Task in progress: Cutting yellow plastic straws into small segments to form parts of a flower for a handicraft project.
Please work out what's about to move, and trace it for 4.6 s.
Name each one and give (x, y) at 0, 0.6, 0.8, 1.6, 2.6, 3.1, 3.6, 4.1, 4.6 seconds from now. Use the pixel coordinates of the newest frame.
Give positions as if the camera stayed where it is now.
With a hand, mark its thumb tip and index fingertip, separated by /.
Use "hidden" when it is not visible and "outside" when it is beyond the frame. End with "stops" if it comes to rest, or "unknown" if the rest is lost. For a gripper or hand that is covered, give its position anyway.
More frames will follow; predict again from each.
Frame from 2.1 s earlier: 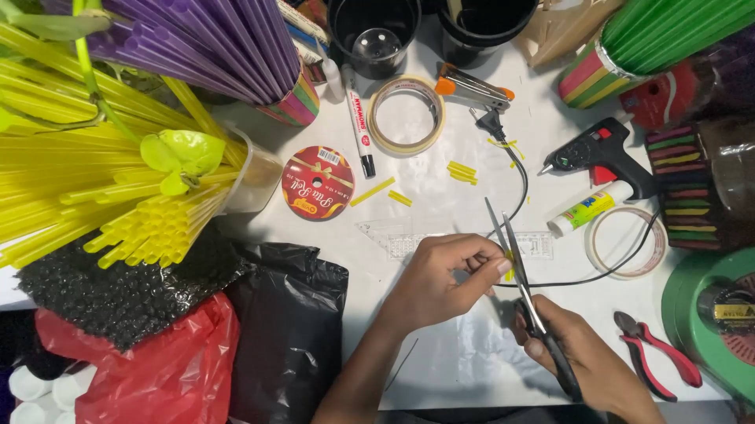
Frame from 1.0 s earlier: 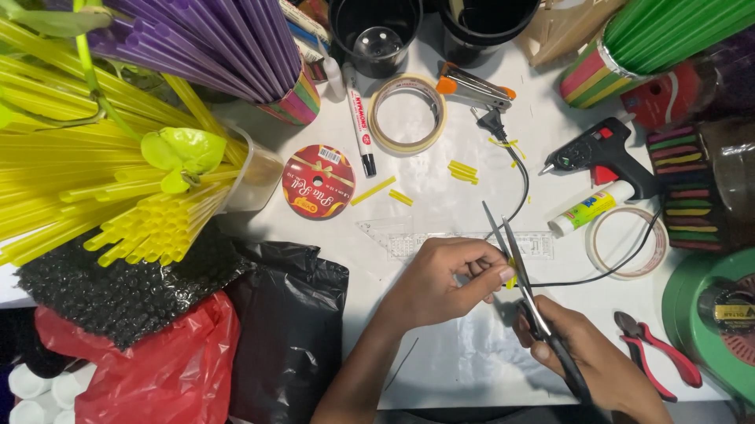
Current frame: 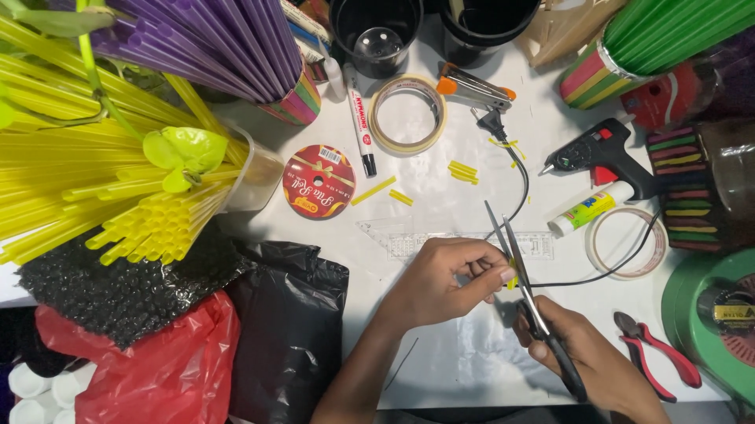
black-handled scissors: (530, 305) (529, 301) (524, 305) (576, 235) (528, 314) stops
short yellow straw segment: (512, 278) (514, 273) (502, 256) (510, 288) (511, 264) stops
left hand: (510, 273)/(504, 281) (511, 269)/(507, 275) (497, 253)/(495, 261) (508, 287)/(502, 290) (500, 266)/(498, 270) (501, 272)/(498, 276) stops
right hand: (528, 342)/(519, 337) (528, 337)/(523, 334) (519, 341)/(524, 340) (519, 272)/(540, 265) (526, 351)/(517, 348) (527, 346)/(512, 345) stops

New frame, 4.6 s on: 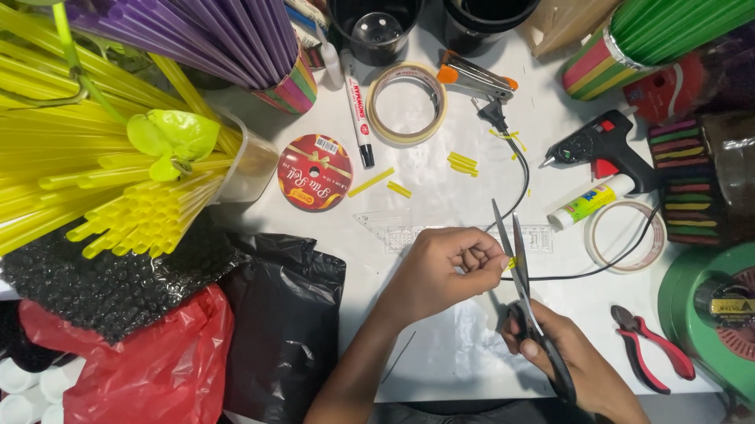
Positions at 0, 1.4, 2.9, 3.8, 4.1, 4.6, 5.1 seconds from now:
black-handled scissors: (525, 303) (524, 303) (567, 272) (486, 295) stops
short yellow straw segment: (512, 263) (509, 264) (474, 201) (445, 174) (438, 170) stops
thin yellow straw sliver: hidden hidden (473, 245) (473, 245) (473, 245) (454, 236) (459, 232)
left hand: (499, 267)/(498, 269) (499, 268)/(498, 269) (462, 208)/(461, 210) (435, 186)/(433, 178) (429, 181)/(427, 172) stops
right hand: (521, 339)/(513, 339) (521, 338)/(513, 339) (547, 305)/(564, 289) (518, 319)/(522, 284) (470, 229)/(463, 222) (470, 234)/(465, 229) (469, 228)/(473, 225)

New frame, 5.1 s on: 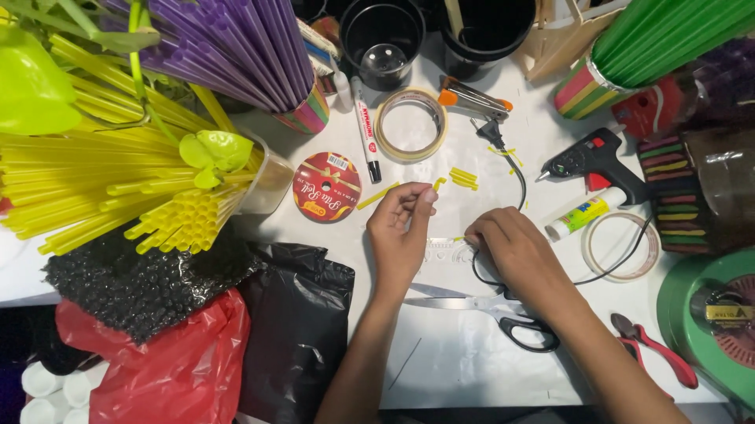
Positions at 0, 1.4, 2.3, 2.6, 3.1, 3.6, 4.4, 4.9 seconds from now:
short yellow straw segment: (439, 184) (477, 209) (486, 208) (485, 214) (475, 209) (479, 212) (477, 207) (499, 184)
thin yellow straw sliver: (458, 239) (505, 149) stops
left hand: (430, 194)/(429, 187) (468, 214)/(460, 209) (474, 214)/(466, 205) (476, 222)/(468, 206) (471, 221)/(465, 199) (474, 219)/(467, 200) (460, 212)/(456, 203) (378, 202)/(383, 184)
right hand: (469, 238)/(473, 234) (467, 220)/(472, 207) (475, 217)/(480, 212) (479, 220)/(481, 218) (476, 221)/(477, 218) (477, 222)/(477, 215) (485, 212)/(484, 204) (504, 188)/(501, 186)

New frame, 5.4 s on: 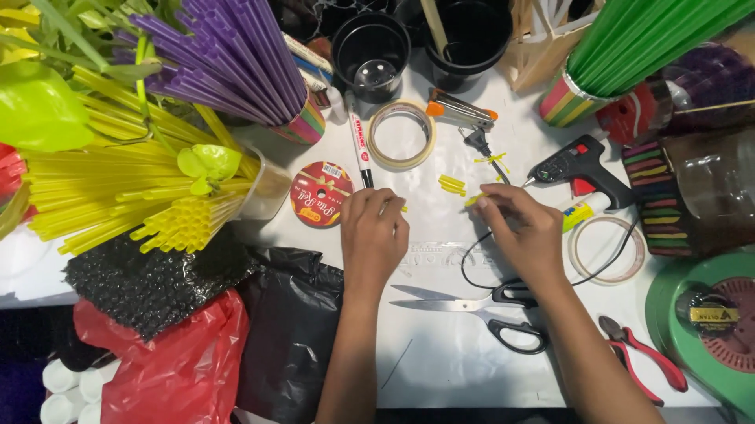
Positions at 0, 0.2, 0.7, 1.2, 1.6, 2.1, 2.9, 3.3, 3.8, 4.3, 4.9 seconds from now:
short yellow straw segment: (474, 200) (462, 210) (462, 207) (467, 202) stops
short yellow straw segment: (405, 208) (409, 205) (432, 205) (457, 216) (459, 219) (457, 219) (463, 215) (461, 214) (458, 216) (459, 214) (466, 221)
left hand: (392, 214)/(402, 200) (395, 209)/(404, 199) (424, 210)/(426, 198) (440, 215)/(444, 205) (450, 224)/(451, 213) (451, 223)/(455, 214) (459, 230)/(458, 210) (457, 223)/(457, 214) (453, 224)/(456, 216) (459, 220)/(460, 209) (460, 225)/(464, 215)
right hand: (482, 201)/(482, 189) (470, 210)/(470, 205) (471, 209)/(467, 196) (469, 215)/(470, 210) (471, 218)/(472, 213) (465, 220)/(465, 214) (466, 227)/(469, 203) (466, 214)/(465, 205) (464, 218)/(462, 215) (465, 218)/(459, 213) (469, 217)/(466, 214)

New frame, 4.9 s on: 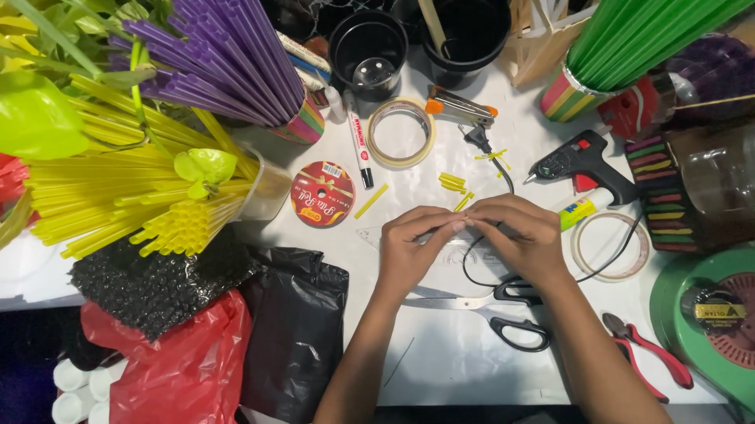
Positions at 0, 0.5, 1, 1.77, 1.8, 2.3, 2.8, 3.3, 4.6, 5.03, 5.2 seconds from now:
left hand: (459, 223)/(463, 213) (461, 227)/(466, 213) (458, 225)/(462, 213) (459, 220)/(464, 218) (460, 220)/(465, 218) (462, 230)/(472, 229) (456, 227)/(466, 226) (458, 222)/(465, 217) (452, 222)/(452, 222) stops

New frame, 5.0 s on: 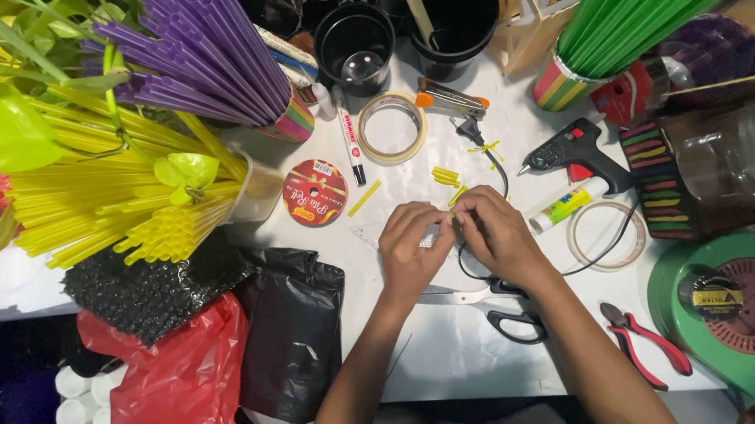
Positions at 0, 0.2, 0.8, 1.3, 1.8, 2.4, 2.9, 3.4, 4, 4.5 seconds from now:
short yellow straw segment: (454, 219) (454, 216) (457, 207) (455, 203) (453, 212) (463, 207) (457, 206) (456, 216) (456, 213) (449, 211)
left hand: (444, 215)/(446, 214) (444, 214)/(447, 213) (453, 214)/(454, 204) (450, 215)/(446, 201) (446, 213)/(437, 189) (444, 212)/(445, 201) (446, 214)/(450, 210) stops
right hand: (460, 211)/(457, 217) (462, 210)/(457, 213) (464, 203)/(458, 201) (481, 192)/(462, 193) (457, 215)/(451, 206) (466, 210)/(463, 194) (458, 211)/(459, 197) (455, 213)/(454, 214) (459, 210)/(459, 220) (457, 211)/(457, 222)

